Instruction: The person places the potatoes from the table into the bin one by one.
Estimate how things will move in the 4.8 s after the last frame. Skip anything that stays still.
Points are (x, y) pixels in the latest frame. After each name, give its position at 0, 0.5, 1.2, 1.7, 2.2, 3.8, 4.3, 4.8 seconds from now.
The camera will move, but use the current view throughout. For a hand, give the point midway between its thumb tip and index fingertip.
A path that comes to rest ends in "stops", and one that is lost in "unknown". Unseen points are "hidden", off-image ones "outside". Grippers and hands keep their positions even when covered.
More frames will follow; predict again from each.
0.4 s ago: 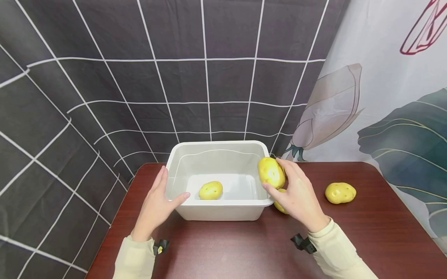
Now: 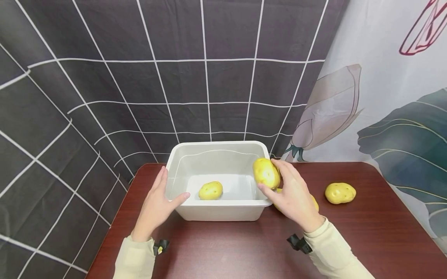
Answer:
yellow potato: (266, 174) (261, 176) (257, 178) (246, 187) stops
right hand: (269, 173) (264, 176) (260, 177) (261, 177) (265, 176) (298, 179) (305, 183) (309, 187)

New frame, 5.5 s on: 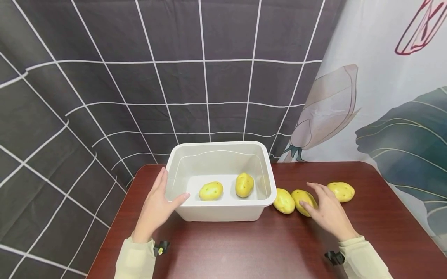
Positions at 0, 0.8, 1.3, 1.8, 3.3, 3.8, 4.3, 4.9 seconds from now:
yellow potato: (303, 202) (304, 201) (303, 201) (303, 201) (303, 202) (304, 198) (305, 196) (305, 193)

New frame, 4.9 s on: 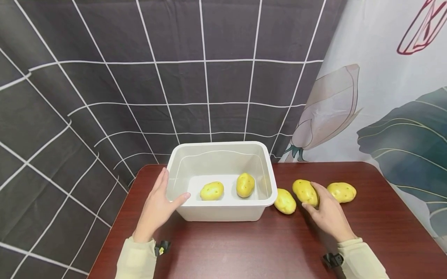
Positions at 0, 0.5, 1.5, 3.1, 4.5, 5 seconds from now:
yellow potato: (305, 193) (305, 190) (302, 185) (298, 180) (289, 176) (286, 175)
right hand: (312, 194) (312, 191) (308, 186) (305, 181) (297, 178) (294, 178)

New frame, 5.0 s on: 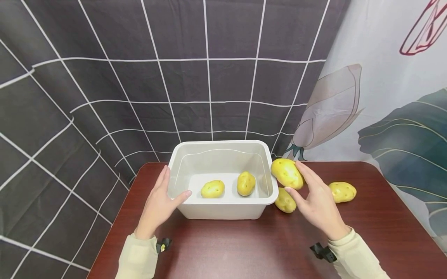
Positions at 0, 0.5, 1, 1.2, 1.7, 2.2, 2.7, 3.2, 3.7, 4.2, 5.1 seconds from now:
yellow potato: (287, 174) (283, 174) (278, 173) (276, 173) (272, 175) (268, 175) (264, 175) (261, 175) (256, 174) (253, 174) (248, 175)
right hand: (295, 177) (290, 176) (285, 176) (283, 176) (279, 177) (275, 178) (270, 178) (266, 177) (262, 177) (258, 176) (254, 177)

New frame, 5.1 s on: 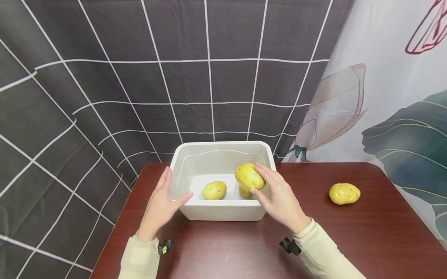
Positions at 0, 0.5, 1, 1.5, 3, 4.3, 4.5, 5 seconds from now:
yellow potato: (249, 177) (249, 179) (234, 197) stops
right hand: (256, 179) (255, 181) (257, 181) (270, 178) (293, 182) (291, 193) (291, 195) (288, 197)

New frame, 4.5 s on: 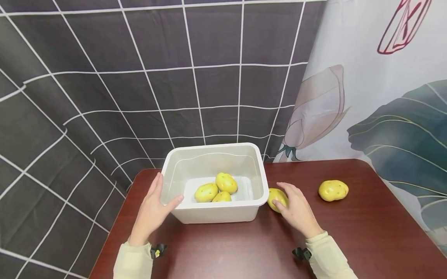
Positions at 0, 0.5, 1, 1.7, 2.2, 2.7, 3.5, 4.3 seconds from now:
yellow potato: (277, 200) (276, 200) (277, 200) (276, 200) (277, 199) (278, 198) (278, 192) (279, 188)

